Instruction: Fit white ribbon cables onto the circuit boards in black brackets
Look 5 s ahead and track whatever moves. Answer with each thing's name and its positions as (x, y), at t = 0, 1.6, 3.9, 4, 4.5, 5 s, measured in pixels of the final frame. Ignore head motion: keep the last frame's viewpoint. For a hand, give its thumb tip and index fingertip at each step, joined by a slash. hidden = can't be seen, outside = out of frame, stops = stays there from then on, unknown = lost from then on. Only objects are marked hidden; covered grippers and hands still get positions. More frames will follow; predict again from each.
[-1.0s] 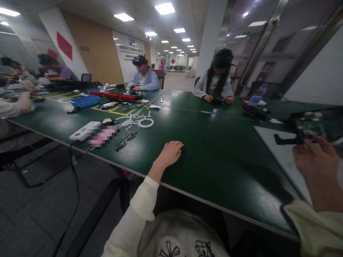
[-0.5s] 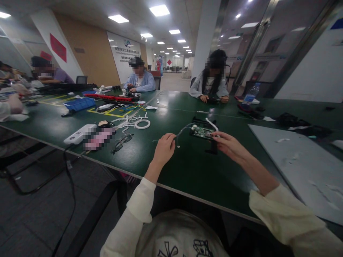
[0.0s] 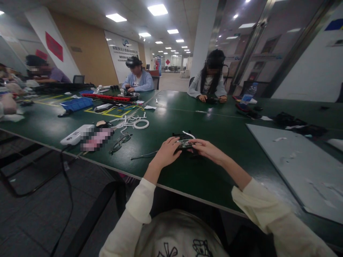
wavy white ribbon strip: (293, 155) hidden (187, 145) stops
flat white ribbon strip: (280, 138) (280, 138) hidden hidden (182, 142) (180, 146)
left hand: (180, 150)/(183, 143) (177, 152)/(182, 146) (196, 139)/(193, 138) stops
right hand: (193, 146)/(189, 143) (299, 139)/(299, 137) unknown

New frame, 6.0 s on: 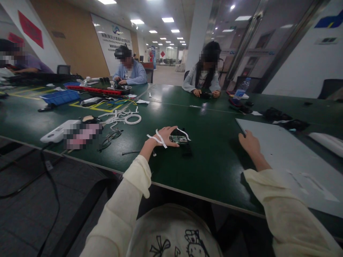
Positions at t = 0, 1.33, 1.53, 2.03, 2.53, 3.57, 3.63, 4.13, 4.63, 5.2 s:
circuit board in black bracket: (179, 140) (177, 125) (179, 128) (189, 137) (190, 139) stops
large grey metal panel: (289, 161) (215, 147) (200, 149) (191, 147) stops
wavy white ribbon strip: (161, 138) (155, 134) (157, 135) (171, 137) (173, 137) (186, 142) (186, 142) (186, 142) stops
flat white ribbon strip: (154, 138) (149, 136) (151, 137) (164, 136) (166, 136) (179, 142) (178, 142) (179, 143) stops
curved white ribbon strip: (183, 133) (182, 116) (184, 119) (195, 132) stops
left hand: (178, 147)/(177, 127) (176, 135)/(172, 114) (179, 137)/(176, 116) (188, 146)/(188, 127) (189, 147)/(190, 129) (200, 141)/(195, 131) (200, 141)/(195, 131) (198, 140)/(196, 130) (200, 140)/(196, 128) (202, 142)/(194, 135)
right hand: (239, 134)/(246, 132) (188, 160)/(180, 152) (182, 174)/(171, 165) (181, 178)/(170, 169) (181, 177)/(170, 169) (181, 175)/(170, 171) (181, 175)/(170, 171) (203, 138)/(198, 136) (201, 142)/(200, 135) (202, 141)/(200, 141)

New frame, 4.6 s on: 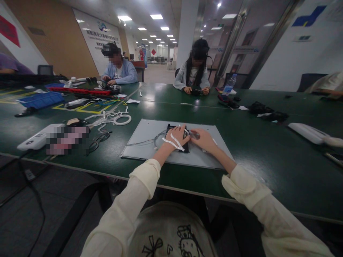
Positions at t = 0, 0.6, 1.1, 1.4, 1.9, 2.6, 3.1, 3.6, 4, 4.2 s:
flat white ribbon strip: (169, 142) (168, 143) (168, 142) (168, 141) (169, 142) (171, 141) (171, 141) (171, 139) (173, 134) (172, 136)
curved white ribbon strip: (187, 131) (187, 131) (187, 131) (188, 129) (189, 130) (189, 123) (190, 130) stops
left hand: (189, 136)/(185, 125) (191, 138)/(184, 132) (192, 140)/(183, 131) (191, 135)/(182, 127) (193, 138)/(184, 128) (194, 140)/(184, 129) (193, 140)/(185, 124) (192, 140)/(185, 130) stops
right hand: (191, 138)/(189, 132) (192, 138)/(190, 138) (193, 136)/(190, 136) (195, 132)/(193, 131) (192, 133)/(191, 137) (193, 128)/(192, 130) (193, 132)/(191, 135) (193, 133)/(193, 138) stops

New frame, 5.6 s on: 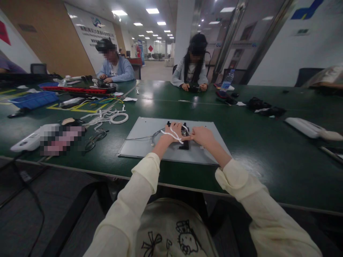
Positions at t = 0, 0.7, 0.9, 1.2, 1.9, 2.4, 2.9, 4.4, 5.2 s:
wavy white ribbon strip: (175, 133) (173, 132) (172, 132) (185, 120) (187, 140) (187, 141) hidden hidden (188, 142)
flat white ribbon strip: (168, 133) (169, 136) (169, 136) (159, 132) (165, 148) (167, 147) (163, 147) (157, 128) (155, 133)
left hand: (190, 136)/(183, 126) (183, 120)/(180, 118) (182, 120)/(178, 118) (172, 115)/(173, 116) (182, 138)/(179, 142) (183, 141)/(179, 143) (178, 142)/(175, 142) (157, 142)/(153, 137) (153, 140)/(157, 133)
right hand: (192, 135)/(194, 135) (184, 129)/(185, 138) (180, 135)/(182, 142) (192, 126)/(194, 131) (191, 137)/(196, 143) (190, 140)/(198, 142) (185, 141)/(186, 135) (163, 133)/(161, 132) (160, 141)/(158, 139)

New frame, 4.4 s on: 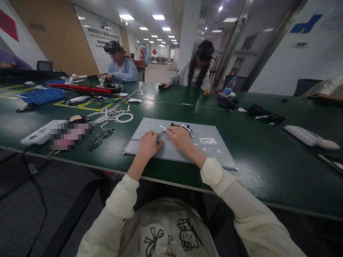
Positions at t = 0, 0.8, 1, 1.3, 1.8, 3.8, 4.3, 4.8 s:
large grey metal panel: (181, 143) (181, 143) (181, 143) (181, 143) (181, 143) (259, 146) (261, 146) (263, 146)
left hand: (162, 142)/(158, 137) (158, 140)/(162, 133) (158, 140)/(162, 130) (160, 140)/(163, 132) (161, 137)/(161, 133) (158, 132)/(159, 128) (168, 135)/(168, 135) (175, 133)/(178, 130)
right hand: (169, 134)/(166, 132) (165, 141)/(163, 140) (165, 141)/(163, 141) (163, 143)/(163, 143) (163, 149)/(164, 147) (217, 126)/(220, 124) unknown

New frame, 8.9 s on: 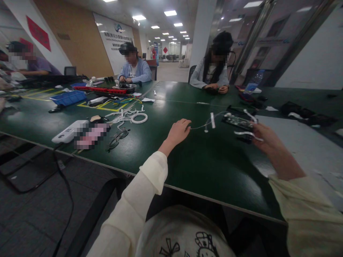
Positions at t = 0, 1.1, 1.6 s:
circuit board in black bracket: (238, 123) (197, 142) (197, 142)
large grey metal panel: (308, 157) (308, 157) (317, 160)
wavy white ribbon strip: (247, 134) (208, 152) (208, 152)
curved white ribbon strip: (250, 116) (204, 136) (204, 136)
left hand: (190, 127)/(192, 123) (189, 130)/(188, 123) (201, 149)/(198, 132)
right hand: (252, 123)/(248, 122) (215, 134)/(214, 128) (260, 138)/(269, 137)

